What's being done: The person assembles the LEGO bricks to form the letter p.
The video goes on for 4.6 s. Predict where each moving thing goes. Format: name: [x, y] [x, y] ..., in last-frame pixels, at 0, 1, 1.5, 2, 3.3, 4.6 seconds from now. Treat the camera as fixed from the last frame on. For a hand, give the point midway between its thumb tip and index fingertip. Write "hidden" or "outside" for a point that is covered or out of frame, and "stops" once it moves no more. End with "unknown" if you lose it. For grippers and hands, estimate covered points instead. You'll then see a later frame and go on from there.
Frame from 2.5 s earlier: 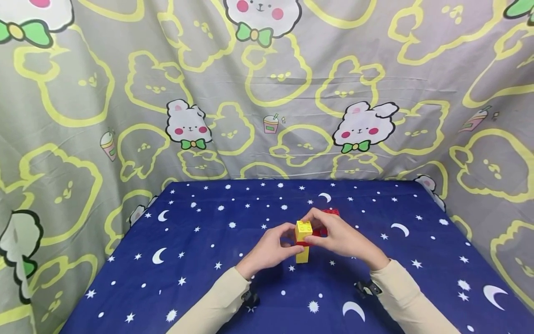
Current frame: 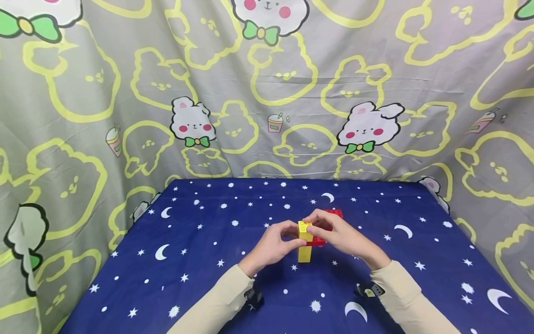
yellow and red LEGO assembly: [305, 243] [305, 242] [300, 235] [299, 237] [295, 240] [294, 241]
left hand: [307, 239] [307, 236] [300, 229] [300, 232] [291, 240] [292, 239]
right hand: [307, 230] [310, 222] [321, 209] [331, 210] [334, 222] [333, 224]

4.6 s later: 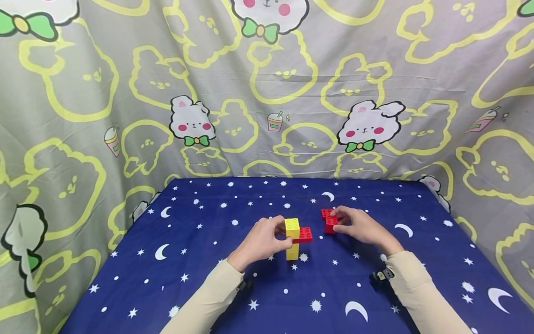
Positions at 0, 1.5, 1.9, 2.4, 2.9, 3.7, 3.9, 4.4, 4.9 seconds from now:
small square red LEGO brick: [331, 225] [332, 216] [330, 216] [325, 218] [319, 223] [316, 227] stops
right hand: [333, 224] [332, 215] [330, 216] [325, 219] [319, 225] [315, 229] stops

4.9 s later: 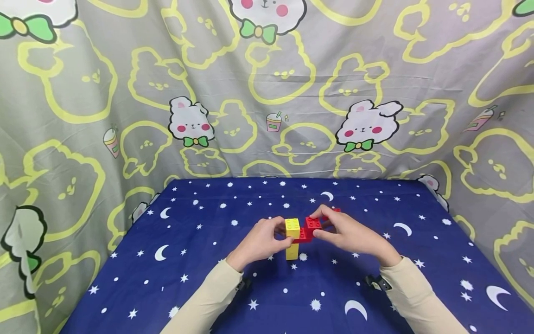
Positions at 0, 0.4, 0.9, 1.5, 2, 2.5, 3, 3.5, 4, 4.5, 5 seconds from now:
right hand: [312, 229] [311, 226] [308, 225] [308, 225] [309, 225] [310, 225] [309, 226] [308, 224] [312, 213] [317, 201] [328, 191]

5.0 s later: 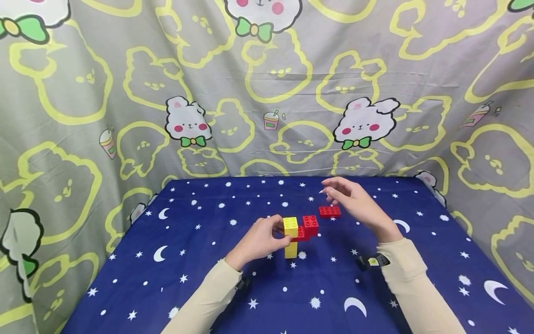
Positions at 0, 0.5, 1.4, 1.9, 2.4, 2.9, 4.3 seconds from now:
right hand: [326, 189] [332, 187] [337, 203] [334, 212] [333, 217] [334, 219] [335, 205]

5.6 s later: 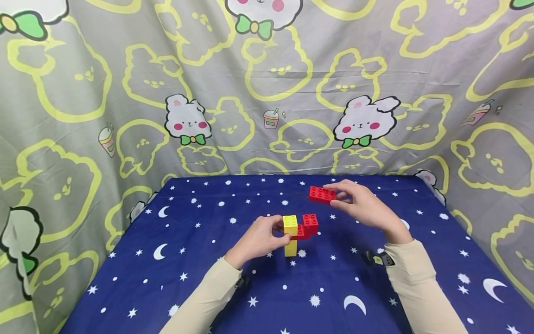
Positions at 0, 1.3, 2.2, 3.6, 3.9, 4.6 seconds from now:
long flat red LEGO brick: [323, 195] [299, 213] stops
left hand: [291, 235] [292, 235] [292, 234] [295, 219] stops
right hand: [329, 197] [306, 216] stops

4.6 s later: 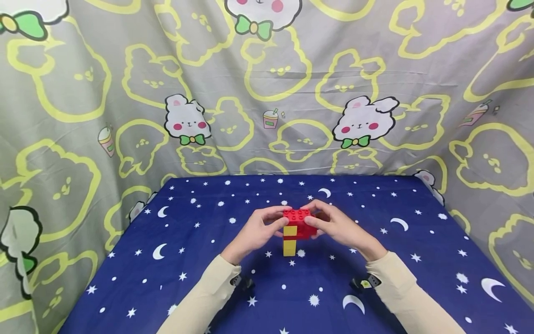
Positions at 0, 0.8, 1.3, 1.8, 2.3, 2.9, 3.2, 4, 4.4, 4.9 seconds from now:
right hand: [303, 218] [307, 220] [315, 222] [314, 224] stops

